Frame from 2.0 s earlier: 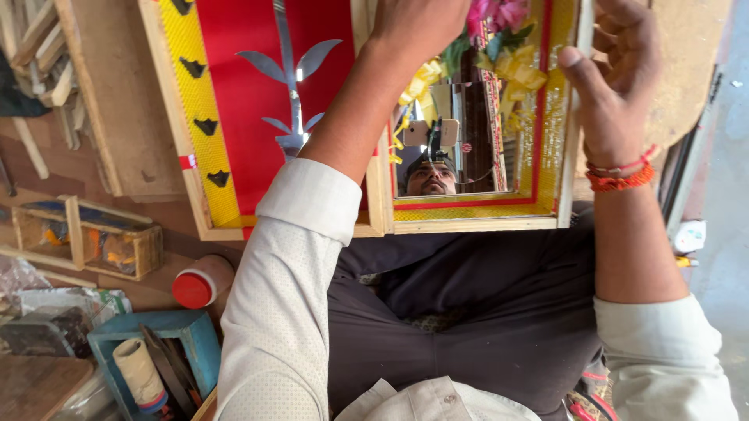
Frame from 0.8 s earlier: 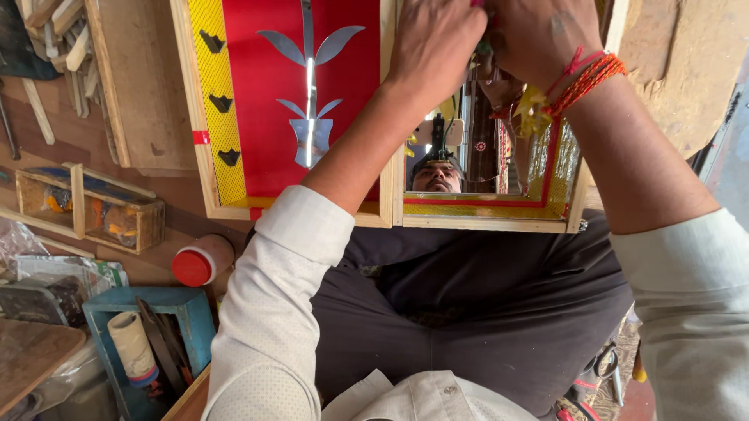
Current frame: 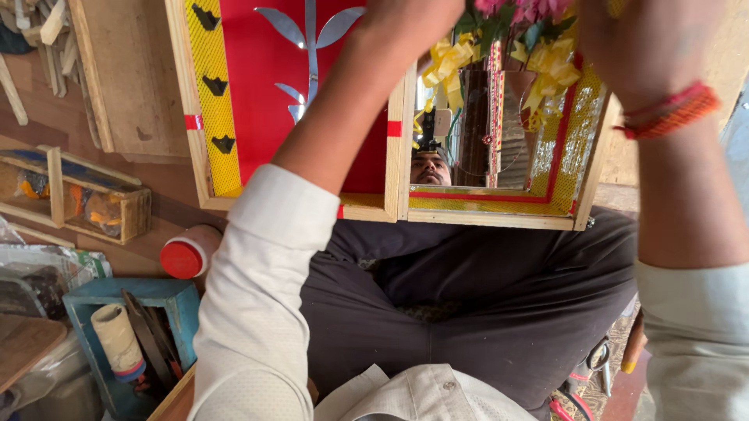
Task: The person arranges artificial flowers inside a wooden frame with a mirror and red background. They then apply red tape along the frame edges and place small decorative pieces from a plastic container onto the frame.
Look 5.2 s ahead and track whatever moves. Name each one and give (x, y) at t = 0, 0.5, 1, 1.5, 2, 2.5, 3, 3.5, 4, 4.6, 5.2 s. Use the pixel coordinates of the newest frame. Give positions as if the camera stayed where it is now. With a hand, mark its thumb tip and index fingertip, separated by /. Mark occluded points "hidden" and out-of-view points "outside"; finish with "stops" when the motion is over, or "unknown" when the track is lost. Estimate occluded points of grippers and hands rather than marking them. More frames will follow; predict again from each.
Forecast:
hinged wooden display frame with mirror: (398, 99) (398, 99) (398, 99) (431, 18) (369, 78) (430, 114) (410, 104) stops
pink artificial flower bouquet: (515, 12) (515, 12) (515, 12) outside outside (508, 132) (501, 96) stops
left hand: outside/(454, 3) (446, 58)/(454, 47) (364, 199)/(362, 192) (488, 161)/(476, 142) (375, 205)/(373, 189) (240, 136)/(269, 116) (239, 89)/(254, 75) (306, 178)/(289, 157) (320, 179)/(301, 156) (324, 175)/(299, 149) (322, 171)/(304, 147)
right hand: (591, 5)/(588, 3) (540, 36)/(533, 38) (615, 52)/(653, 4) (611, 54)/outside (568, 19)/(540, 1) (511, 192)/(499, 178) (494, 190)/(476, 171) (385, 177)/(342, 113) (376, 186)/(340, 108) (430, 186)/(383, 139) (425, 188)/(387, 127)

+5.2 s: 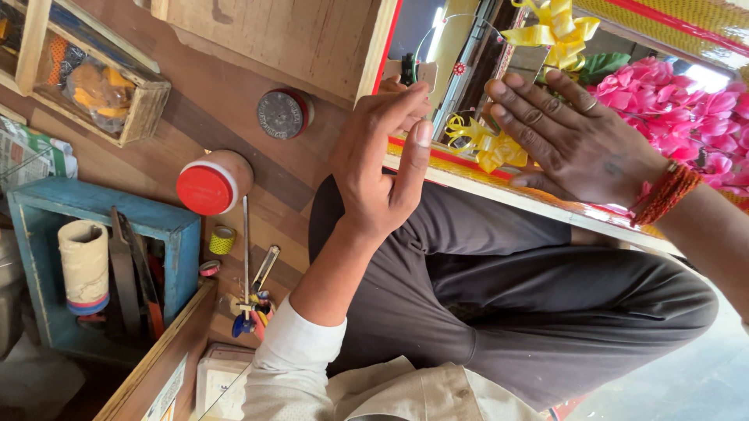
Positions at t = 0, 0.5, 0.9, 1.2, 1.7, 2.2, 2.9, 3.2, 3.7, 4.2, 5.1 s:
clear glass pane: hidden hidden hidden hidden hidden hidden hidden hidden hidden (547, 140) (532, 74)
left hand: (422, 122)/(419, 87) (487, 137)/(473, 49) (484, 154)/(476, 79) (489, 140)/(469, 58) (450, 169)/(454, 157) (440, 243)/(424, 194) (422, 181)/(414, 182) (400, 191)/(401, 181) (460, 258)/(467, 244) (252, 153)/(282, 91) outside
right hand: (498, 174)/(483, 93) (500, 166)/(487, 84) (497, 163)/(487, 78) (503, 153)/(487, 82) (640, 170)/(644, 153) (566, 262)/(506, 225) outside outside unknown

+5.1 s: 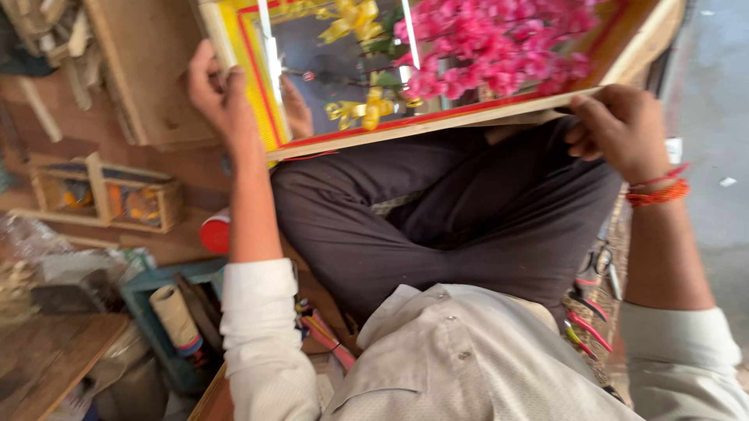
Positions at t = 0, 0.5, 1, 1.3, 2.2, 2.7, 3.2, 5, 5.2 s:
clear glass pane: (421, 58) (428, 66) (408, 74) (414, 69) (431, 66) (367, 36) (436, 28) outside outside
left hand: (239, 71)/(212, 43) (244, 135)/(214, 101) (264, 185)/(241, 166) (266, 184)/(242, 169) (280, 173)/(241, 149) (127, 114)/(103, 90) (199, 64)/(184, 56) (192, 41)/(154, 21) outside
right hand: (581, 97)/(577, 113) (629, 74)/(648, 45) (612, 75)/(627, 30) (618, 75)/(633, 35) unknown

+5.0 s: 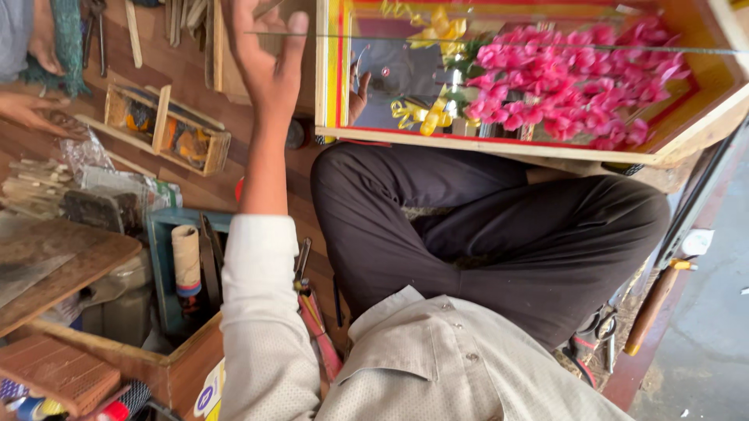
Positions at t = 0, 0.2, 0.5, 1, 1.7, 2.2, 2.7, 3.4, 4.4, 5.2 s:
clear glass pane: (515, 41) (527, 6) (515, 60) (505, 71) (525, 93) (506, 83) (506, 83) (506, 83) (506, 83) (525, 77)
left hand: (300, 24)/outside outside (327, 45)/(305, 23) (329, 50)/(313, 25) (355, 75)/(340, 34) (352, 66)/(337, 23) (409, 73)/(411, 33) (424, 57)/(402, 37) (353, 128)/(338, 98) (370, 133)/(357, 116)

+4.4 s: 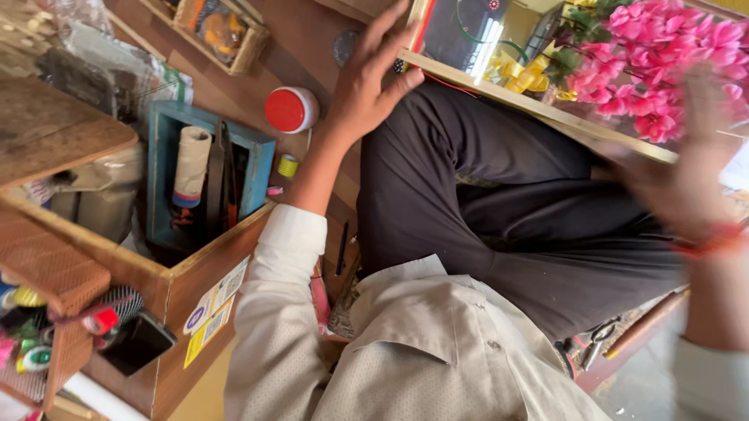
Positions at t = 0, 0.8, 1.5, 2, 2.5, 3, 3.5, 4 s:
clear glass pane: (585, 58) (602, 63) (584, 29) outside hidden hidden hidden hidden
red tape roll: hidden hidden hidden hidden hidden hidden (50, 285) (11, 342)
left hand: (413, 67)/(407, 26) (428, 79)/(420, 53) (411, 46)/(401, 11) outside (459, 4)/outside (62, 334)/(37, 341) (73, 283)/(16, 290) (47, 335)/outside
right hand: (559, 147)/(633, 66) outside outside (724, 104)/outside (611, 117)/(635, 76) (256, 247)/(198, 202) (69, 172)/(43, 152) (78, 226)/(36, 242)

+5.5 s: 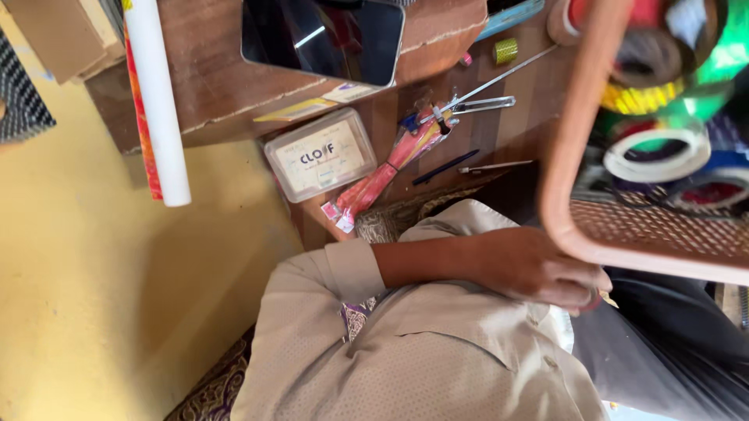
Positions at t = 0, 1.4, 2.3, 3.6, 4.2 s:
red tape roll: hidden (633, 196) (706, 363) (727, 405) (738, 402)
brown plastic basket of tape rolls: (661, 134) (469, 113) stops
left hand: (573, 308)/(581, 301) (610, 212)/(642, 200) (697, 367)/(721, 356) outside outside
right hand: (652, 170)/(644, 143) (623, 205)/(619, 193) (704, 386)/(685, 362) (662, 375)/(664, 372) (695, 374)/(680, 365)

